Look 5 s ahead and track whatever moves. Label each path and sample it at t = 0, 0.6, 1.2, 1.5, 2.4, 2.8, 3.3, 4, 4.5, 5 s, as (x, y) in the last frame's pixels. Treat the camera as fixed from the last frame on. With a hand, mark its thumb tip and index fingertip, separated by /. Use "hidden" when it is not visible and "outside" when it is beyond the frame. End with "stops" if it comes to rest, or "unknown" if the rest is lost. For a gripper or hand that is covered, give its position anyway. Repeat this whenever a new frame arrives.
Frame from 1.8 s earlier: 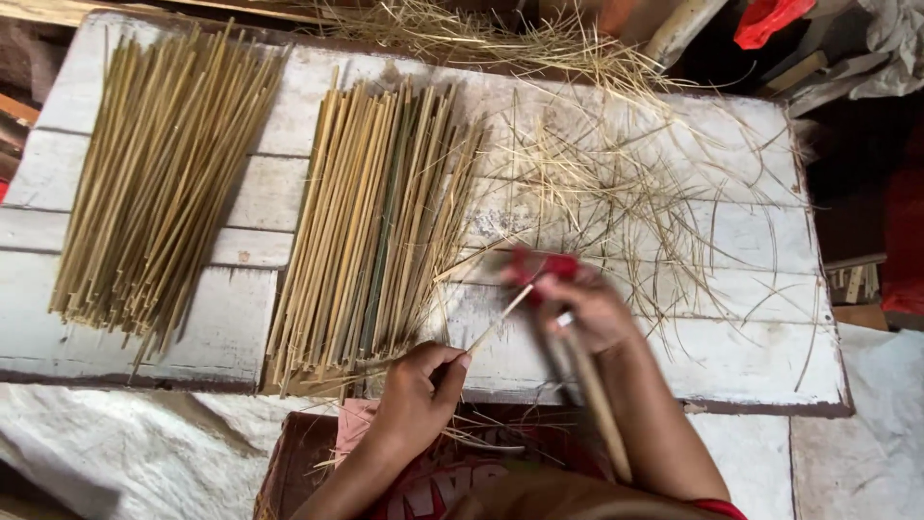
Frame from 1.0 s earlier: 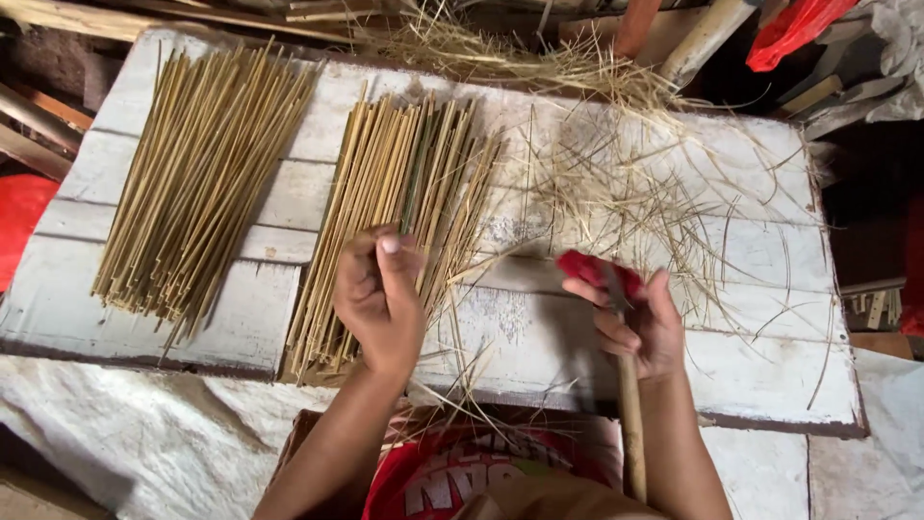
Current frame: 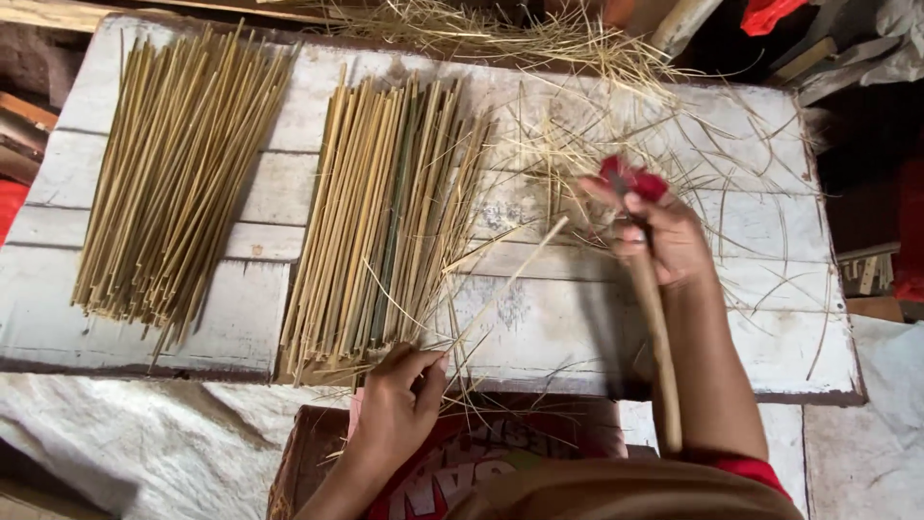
knife with long wooden handle: (651, 311) (601, 307) (603, 297) (562, 343) (583, 358) (630, 325) (594, 355) (540, 373) (510, 384) (514, 372)
red cloth: (632, 181) (564, 178) (559, 170) (498, 248) (517, 249) (597, 186) (537, 222) (484, 280) (467, 298) (467, 283)
thin bamboo stick: (474, 324) (474, 304) (466, 298) (462, 308) (466, 316) (465, 331) (460, 318) (463, 315) (452, 319) (452, 315)
left hand: (439, 365)/(449, 357) (433, 354)/(445, 348) (436, 355)/(442, 332) (433, 352)/(445, 338) (438, 362)/(453, 353) (432, 369)/(443, 362) (426, 356)/(433, 351) (434, 339)/(434, 337) (432, 332)/(430, 335) (429, 328)/(428, 335)
right hand: (613, 223)/(597, 196) (566, 196)/(558, 184) (546, 207)/(548, 209) (484, 258)/(470, 250) (524, 264)/(522, 259) (571, 228)/(545, 200) (538, 265)/(522, 234) (482, 305)/(464, 287) (458, 327)/(452, 318) (469, 312)/(451, 289)

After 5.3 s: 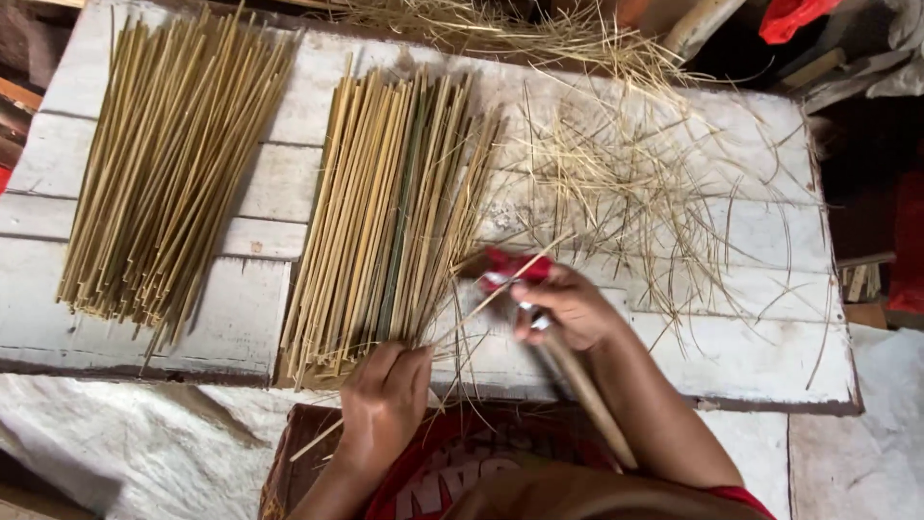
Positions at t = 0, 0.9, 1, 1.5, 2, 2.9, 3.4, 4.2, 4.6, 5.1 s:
knife with long wooden handle: (567, 368) (584, 288) (582, 248) (404, 262) (544, 254) (712, 375) (630, 396) (642, 380) (553, 398) (539, 399)
red cloth: (517, 269) (536, 163) (557, 95) (276, 146) (471, 120) (706, 253) (607, 288) (626, 256) (514, 306) (495, 314)
thin bamboo stick: (435, 344) (446, 268) (389, 229) (232, 170) (250, 184) stops
thin bamboo stick: hidden hidden hidden hidden hidden hidden (452, 183) (513, 305) (498, 317) (482, 325)
bunch of bamboo shavings: hidden (432, 352) (432, 352) (432, 352) (420, 347) (565, 140) (602, 144) hidden hidden hidden
left hand: (429, 348)/(426, 354) (352, 373)/(358, 360) (304, 367)/(314, 356) (194, 277)/(193, 281) (453, 358)/(430, 315) (568, 172)/(574, 151) (432, 222)/(427, 218) (472, 329)/(489, 309) (476, 343)/(480, 333) (468, 349)/(475, 344)
right hand: (516, 296)/(495, 262) (527, 167)/(510, 163) (535, 115)/(529, 120) (274, 173)/(276, 158) (459, 147)/(441, 128) (689, 282)/(675, 267) (601, 311)/(590, 285) (626, 276)/(593, 249) (502, 333)/(493, 333) (497, 339)/(472, 314)

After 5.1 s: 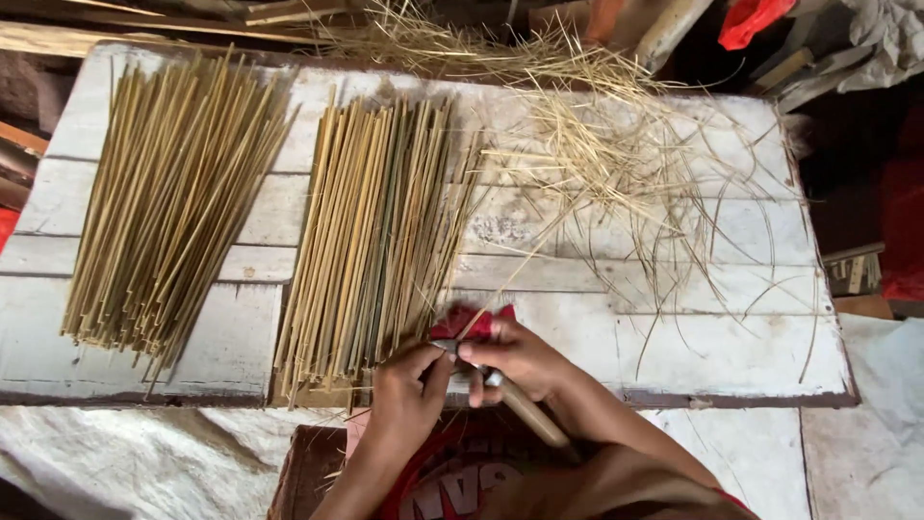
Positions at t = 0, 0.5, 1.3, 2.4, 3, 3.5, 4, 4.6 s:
knife with long wooden handle: (520, 404) (581, 390) (645, 303) (602, 362) (620, 336) (629, 320) (618, 337) (518, 402)
red cloth: (474, 324) (529, 267) (602, 172) (558, 238) (604, 207) (602, 203) (581, 219) (479, 315)
left hand: (448, 359)/(456, 354) (435, 366)/(445, 356) (427, 395)/(441, 397) (425, 377)/(434, 371) (425, 379)/(433, 376) (433, 381)/(437, 374) (429, 382)/(431, 378) (433, 355)/(432, 361)
right hand: (476, 348)/(453, 326) (544, 290)/(535, 292) (595, 225)/(593, 204) (561, 261)/(548, 239) (592, 248)/(565, 229) (584, 233)/(566, 213) (564, 254)/(561, 228) (479, 339)/(465, 328)

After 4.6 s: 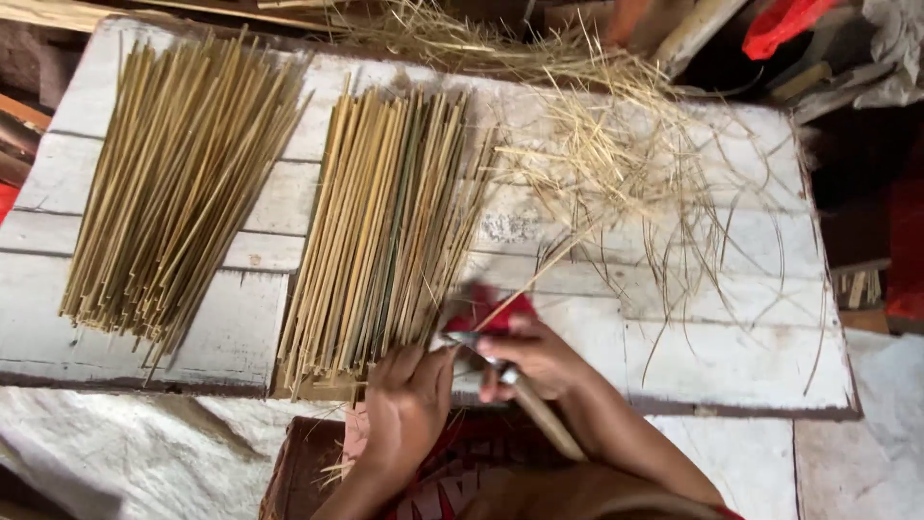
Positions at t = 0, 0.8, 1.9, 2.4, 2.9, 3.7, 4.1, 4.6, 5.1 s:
knife with long wooden handle: (528, 402) (610, 364) (555, 380) (598, 375) (605, 375) (578, 390) (651, 332) (624, 356) (536, 409)
red cloth: (491, 312) (566, 246) (502, 276) (571, 267) (586, 261) (523, 284) (648, 202) (592, 224) (496, 308)
thin bamboo stick: (476, 329) (467, 324) (444, 346) (390, 250) (464, 290) (473, 341) (449, 345) (457, 348) (455, 357)
left hand: (444, 350)/(442, 357) (422, 357)/(414, 354) (444, 351)/(450, 347) (397, 248)/(414, 231) (441, 283)/(455, 281) (461, 359)/(468, 348) (435, 373)/(444, 367) (441, 371)/(453, 358) (441, 373)/(454, 368)
right hand: (491, 336)/(476, 324) (560, 274)/(539, 246) (500, 303)/(486, 289) (568, 290)/(559, 274) (586, 276)/(568, 265) (517, 309)/(498, 275) (621, 236)/(610, 210) (568, 267)/(547, 218) (503, 335)/(489, 302)

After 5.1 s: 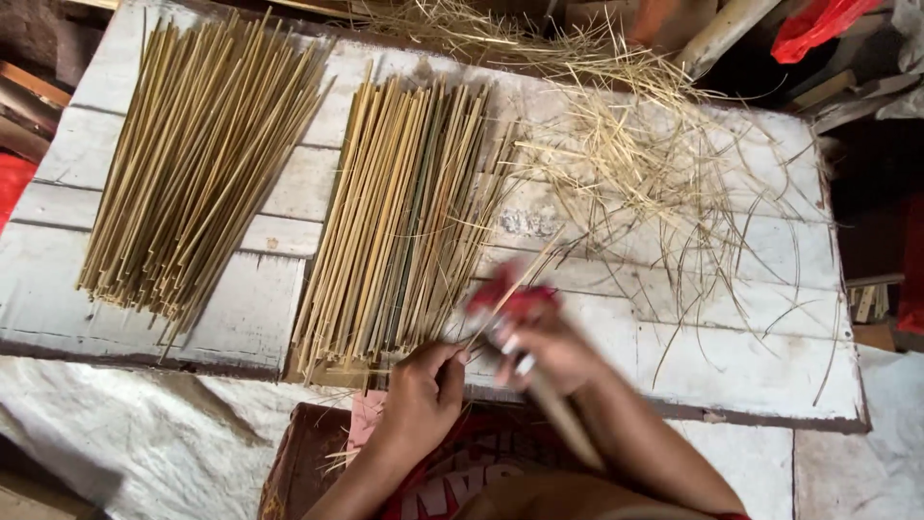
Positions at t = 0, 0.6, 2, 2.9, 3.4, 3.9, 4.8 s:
knife with long wooden handle: (549, 397) (624, 342) (647, 345) (528, 399) (536, 400) (532, 397) (566, 391)
red cloth: (511, 296) (581, 232) (626, 208) (496, 311) (495, 309) (489, 304) (522, 278)
thin bamboo stick: (469, 344) (479, 352) (467, 343) (458, 338) (463, 337) (471, 327) (472, 322)
left hand: (455, 359)/(467, 355) (464, 371)/(473, 353) (449, 361)/(449, 357) (439, 352)/(440, 352) (449, 356)/(446, 358) (448, 348)/(448, 353) (455, 324)/(452, 325)
right hand: (518, 323)/(503, 290) (573, 252)/(552, 229) (597, 255)/(581, 211) (481, 349)/(474, 341) (490, 353)/(475, 333) (498, 338)/(490, 333) (524, 300)/(517, 288)

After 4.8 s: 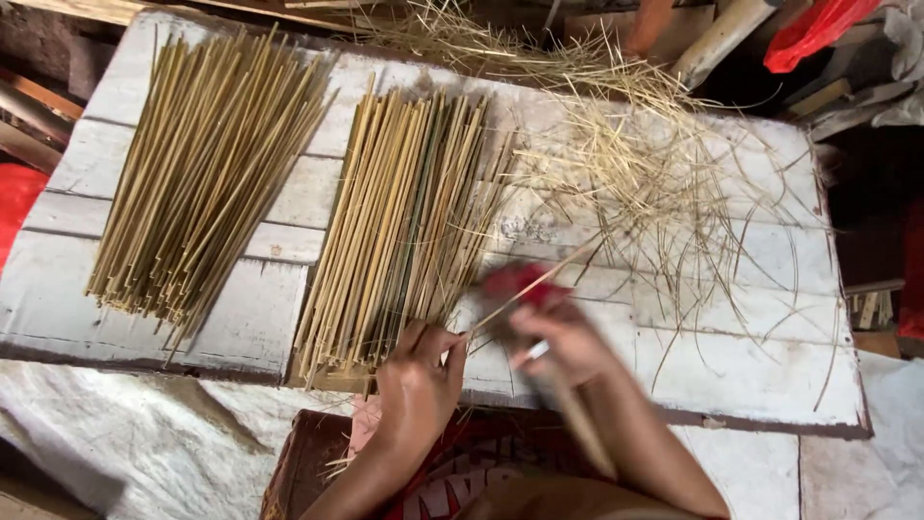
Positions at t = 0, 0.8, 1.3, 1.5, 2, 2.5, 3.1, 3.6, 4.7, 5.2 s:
knife with long wooden handle: (567, 397) (593, 375) (563, 397) (636, 362) (564, 306) (478, 343) (463, 281) (440, 253) (595, 387) (608, 391)
red cloth: (523, 285) (554, 271) (505, 298) (597, 248) (513, 186) (399, 245) (376, 153) (348, 133) (558, 283) (569, 271)
thin bamboo stick: (474, 328) (471, 330) (464, 348) (480, 341) (368, 261) (381, 276) (225, 220) hidden hidden hidden
thin bamboo stick: hidden hidden hidden hidden hidden hidden hidden hidden (348, 231) (534, 301)
left hand: (457, 330)/(454, 331) (430, 346)/(434, 352) (439, 370)/(445, 375) (411, 400)/(418, 397) (305, 347)/(306, 341) (331, 352)/(328, 338) (209, 307)/(194, 310) (210, 265)/(141, 237) (340, 298)/(345, 293) (465, 367)/(471, 352)
right hand: (525, 306)/(518, 295) (550, 291)/(546, 282) (508, 325)/(483, 292) (601, 266)/(584, 256) (506, 210)/(486, 190) (396, 274)/(376, 247) (367, 170)/(362, 157) (344, 156)/(341, 143) (561, 314)/(550, 291) (560, 303)/(543, 281)

